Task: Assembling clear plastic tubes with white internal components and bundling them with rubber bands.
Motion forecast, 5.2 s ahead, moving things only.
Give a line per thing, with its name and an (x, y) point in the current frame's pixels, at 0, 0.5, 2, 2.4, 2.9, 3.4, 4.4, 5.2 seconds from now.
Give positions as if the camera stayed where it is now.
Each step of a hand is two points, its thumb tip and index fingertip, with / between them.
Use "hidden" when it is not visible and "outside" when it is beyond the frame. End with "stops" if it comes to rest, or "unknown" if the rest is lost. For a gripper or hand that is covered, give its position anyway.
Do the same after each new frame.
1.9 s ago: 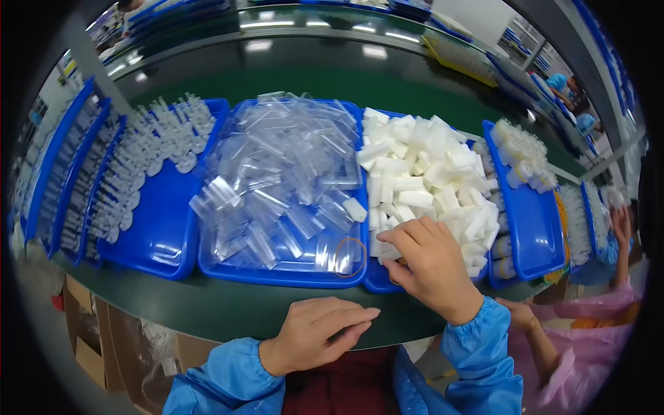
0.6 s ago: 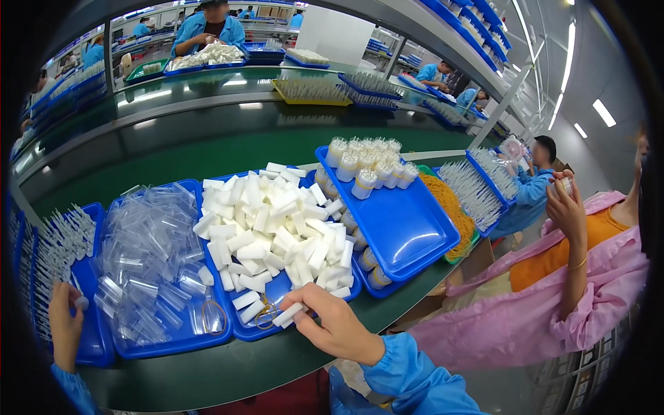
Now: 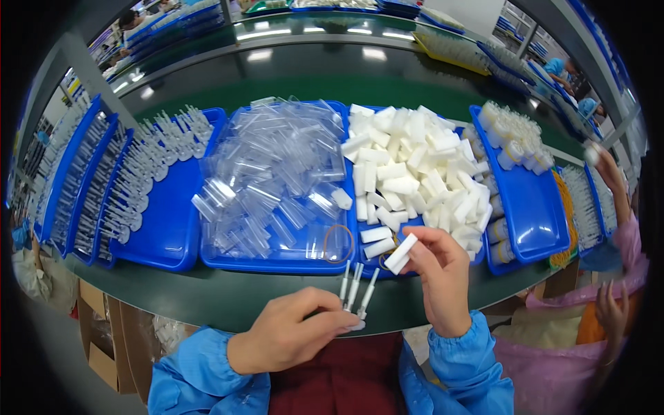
white pronged plastic holder: (356, 301) (362, 305) (352, 292) (363, 301) (365, 304) (357, 306) (190, 185) (367, 291)
white foam wedge: (400, 252) (388, 279) (363, 290) (374, 302) (375, 308) hidden hidden hidden
white foam wedge: (404, 260) (396, 285) (380, 283) (400, 272) (390, 275) (371, 313) (200, 175) (377, 291)
left hand: (343, 329)/(358, 317) (352, 332)/(366, 321) (343, 325)/(361, 312) (349, 336)/(371, 329) (349, 344)/(372, 329) (345, 331)/(357, 323) (209, 232)/(202, 206) (347, 326)/(367, 311)
right hand: (410, 245)/(404, 231) (401, 268)/(395, 255) (368, 296)/(373, 261) (408, 267)/(402, 248) (400, 268)/(395, 255) (385, 302)/(371, 292) (428, 215)/(433, 181) (424, 260)/(420, 231)

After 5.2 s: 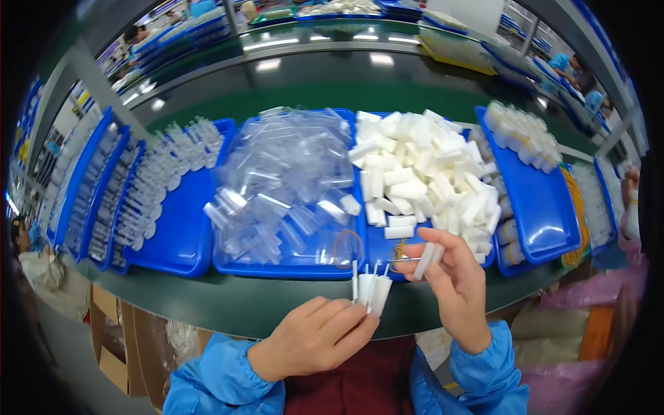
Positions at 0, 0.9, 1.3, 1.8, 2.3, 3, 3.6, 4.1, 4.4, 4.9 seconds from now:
white pronged plastic holder: (369, 296) (375, 308) (378, 301) (382, 303) (382, 296) (383, 303) (344, 305) (364, 306) (363, 299) (356, 309)
white foam wedge: (423, 260) (388, 286) (389, 282) (393, 278) (384, 290) (391, 302) hidden hidden hidden hidden
white foam wedge: (398, 232) (398, 232) (398, 232) (398, 232) (398, 232) (398, 232) (400, 241) (401, 249) (376, 290) (355, 294)
left hand: (351, 331)/(370, 316) (355, 344)/(377, 330) (358, 341)/(380, 326) (362, 340)/(384, 323) (361, 336)/(382, 318) (368, 332)/(376, 308) (330, 332)/(343, 331) (343, 342)/(365, 336) (346, 335)/(368, 329) (339, 330)/(340, 317)
right hand: (425, 262)/(420, 233) (397, 283)/(393, 265) (397, 277)/(396, 259) (402, 272)/(401, 254) (392, 283)/(388, 265) (385, 308)/(394, 278) (385, 237)/(384, 232) (406, 240)/(405, 228) (387, 277)/(386, 262) (363, 319)/(359, 296)

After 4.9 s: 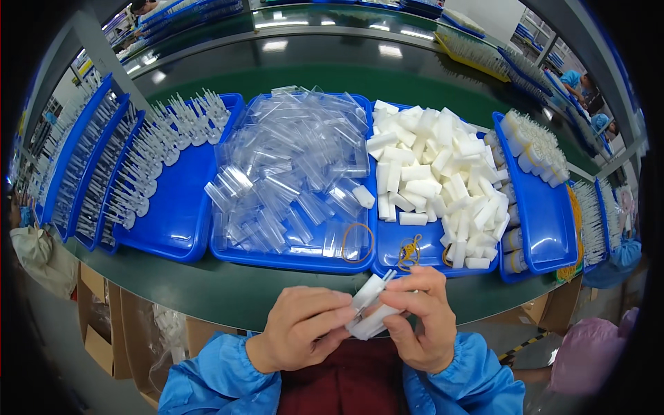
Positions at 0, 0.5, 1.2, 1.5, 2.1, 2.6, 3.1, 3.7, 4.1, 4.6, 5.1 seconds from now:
white pronged plastic holder: (370, 307) (346, 301) (373, 313) (367, 306) (380, 298) (366, 309) (284, 264) (276, 256) (329, 293) (348, 302) (366, 274)
white foam wedge: (413, 219) (408, 222) (386, 264) (371, 300) (376, 288) hidden hidden hidden hidden hidden hidden
clear plastic tube: hidden hidden hidden hidden hidden hidden (349, 245) (333, 231) (382, 280) (399, 300) (408, 274)
left hand: (347, 326)/(356, 315) (332, 332)/(348, 319) (350, 346)/(372, 333) (349, 338)/(369, 325) (359, 325)/(360, 311) (353, 333)/(348, 292) (286, 290)/(262, 264) (279, 281)/(266, 255) (326, 316)/(320, 292) (347, 320)/(350, 301) (369, 296)/(373, 271)
right hand: (377, 318)/(378, 295) (421, 223)/(418, 218) (392, 261)/(389, 240) (379, 292)/(376, 275) (385, 310)/(393, 276) (372, 334)/(383, 310) (360, 277)/(363, 258) (329, 250)/(331, 226) (365, 294)/(363, 257) (387, 311)/(388, 279) (397, 280)/(404, 247)

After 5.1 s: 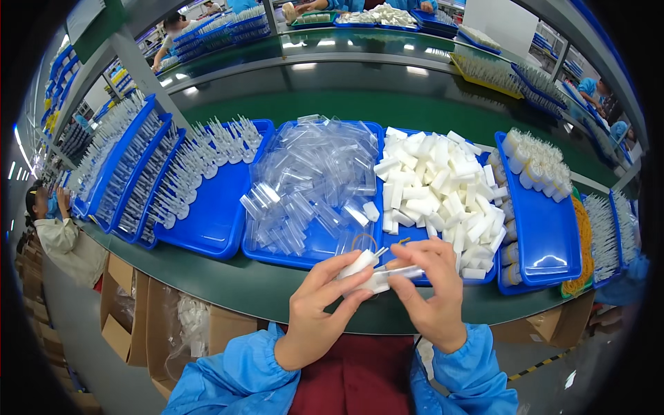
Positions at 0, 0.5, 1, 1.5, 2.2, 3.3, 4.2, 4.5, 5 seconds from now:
white pronged plastic holder: (365, 273) (371, 273) (335, 287) (315, 271) (346, 264) (361, 269) (303, 265) (313, 266) (340, 270)
clear plastic tube: (399, 275) (380, 285) hidden hidden hidden hidden hidden hidden hidden
clear plastic tube: hidden hidden hidden hidden (384, 254) (380, 271) hidden hidden hidden
clear plastic tube: hidden hidden hidden hidden hidden hidden hidden (348, 235) (373, 258)
left hand: (368, 292)/(370, 270) (350, 296)/(347, 273) (329, 305)/(336, 281) (308, 287)/(311, 265) (340, 283)/(345, 258) (345, 292)/(336, 268) (304, 287)/(280, 256) (310, 288)/(301, 258) (336, 292)/(335, 268)
right hand: (391, 280)/(396, 252) (382, 286)/(398, 234) (347, 309)/(335, 255) (337, 231)/(335, 211) (368, 261)/(387, 234) (373, 276)/(393, 252) (332, 244)/(334, 231) (342, 244)/(348, 213) (357, 270)/(379, 242)

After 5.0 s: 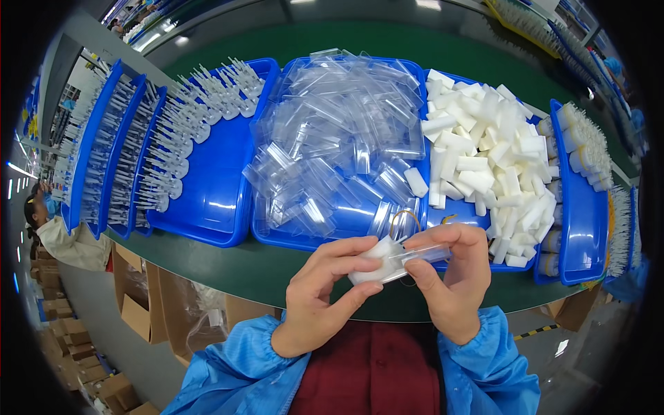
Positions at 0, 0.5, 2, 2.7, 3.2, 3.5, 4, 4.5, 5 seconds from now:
white pronged plastic holder: (379, 262) (395, 264) (350, 257) (360, 231) (395, 249) (401, 256) (395, 256) (405, 248) (419, 268)
clear plastic tube: (423, 255) (431, 262) (367, 264) hidden hidden hidden hidden hidden hidden
clear plastic tube: hidden hidden hidden hidden (442, 239) (443, 257) (427, 260) (416, 250) (427, 272)
left hand: (374, 288)/(373, 262) (386, 282)/(394, 264) (343, 281)/(345, 250) (356, 255)/(358, 225) (389, 274)/(395, 242) (394, 275)/(403, 246) (391, 273)/(398, 249) (389, 269)/(399, 237) (397, 279)/(401, 238)
right hand: (403, 269)/(431, 233) (410, 269)/(437, 245) (400, 241)/(395, 229) (476, 152)/(475, 100) (434, 245)/(452, 212) (424, 265)/(448, 241) (414, 264)/(433, 237) (394, 276)/(443, 212) (406, 282)/(443, 238)

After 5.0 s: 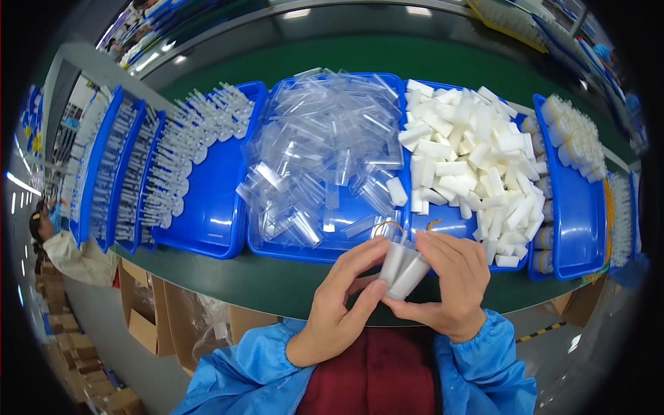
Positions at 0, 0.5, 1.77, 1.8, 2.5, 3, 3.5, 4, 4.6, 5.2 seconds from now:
white pronged plastic holder: (402, 272) (332, 263) (365, 270) (367, 269) (385, 255) (382, 294) (350, 292) (369, 287) (350, 256) (383, 294)
clear plastic tube: hidden hidden (401, 279) (401, 277) (394, 252) hidden hidden hidden hidden hidden
orange rubber band: (388, 234) (388, 234) (388, 234) (388, 234) (388, 234) (388, 234) (388, 234) (417, 302) (407, 270) (405, 291)
left hand: (380, 283)/(383, 245) (331, 281)/(326, 245) (366, 283)/(369, 260) (368, 282)/(370, 258) (392, 308)/(381, 243) (376, 293)/(390, 272) (380, 310)/(372, 295) (400, 293)/(388, 278) (384, 283)/(374, 262) (399, 309)/(396, 229)
right hand: (391, 286)/(422, 242) (381, 250)/(376, 213) (385, 280)/(405, 251) (385, 279)/(404, 251) (374, 277)/(406, 207) (377, 315)/(386, 265) (402, 257)/(415, 229) (429, 313)/(432, 304) (435, 302)/(441, 265) (389, 333)/(410, 229)

